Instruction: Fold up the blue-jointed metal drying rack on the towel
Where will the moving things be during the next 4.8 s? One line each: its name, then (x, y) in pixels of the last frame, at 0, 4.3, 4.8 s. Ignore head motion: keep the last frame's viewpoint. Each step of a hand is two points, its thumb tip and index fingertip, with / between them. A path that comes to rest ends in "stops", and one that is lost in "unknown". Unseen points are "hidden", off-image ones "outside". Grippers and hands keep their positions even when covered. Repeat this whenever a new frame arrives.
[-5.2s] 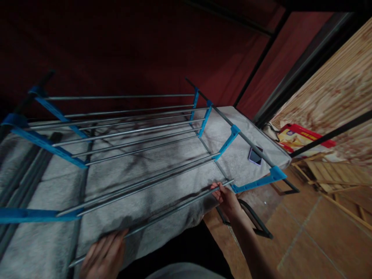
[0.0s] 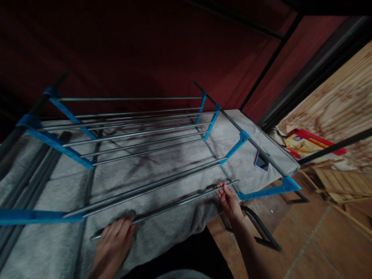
gray metal rod: (173, 205) (182, 197) (183, 196)
left hand: (132, 227)/(133, 218) (135, 222)/(139, 217) (136, 220)/(139, 216)

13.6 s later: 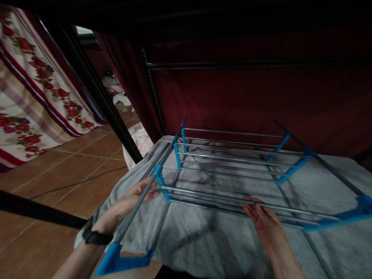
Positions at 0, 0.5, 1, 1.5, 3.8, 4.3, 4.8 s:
gray metal rod: (230, 199) (227, 203) (228, 201) (229, 201) (226, 200) (227, 196) (229, 188)
right hand: (257, 205)/(255, 202) (257, 207)/(257, 207) (256, 207)/(259, 208) (254, 203)/(257, 208) (352, 217)/(360, 214) (352, 196)/(351, 203) (345, 192)/(344, 199)

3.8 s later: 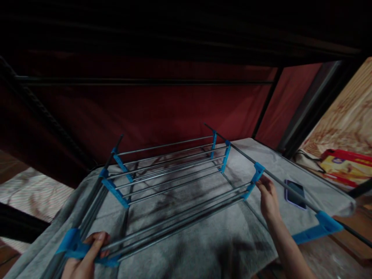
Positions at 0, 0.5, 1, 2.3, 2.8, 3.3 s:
gray metal rod: (191, 213) (186, 211) (186, 201) (190, 200) stops
blue-jointed metal drying rack: (181, 186) (179, 181) (181, 177) (183, 176) (184, 177) (186, 177)
right hand: (257, 181)/(261, 176) (254, 167)/(255, 171) (251, 166)/(253, 170) (244, 176)/(243, 177) (244, 178)/(244, 180) (227, 210)/(227, 206)

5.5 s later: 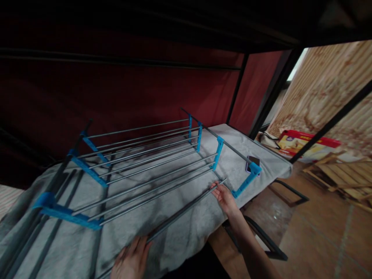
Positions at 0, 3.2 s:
gray metal rod: (174, 219) (165, 215)
left hand: (141, 250)/(147, 243) (119, 257)/(133, 246)

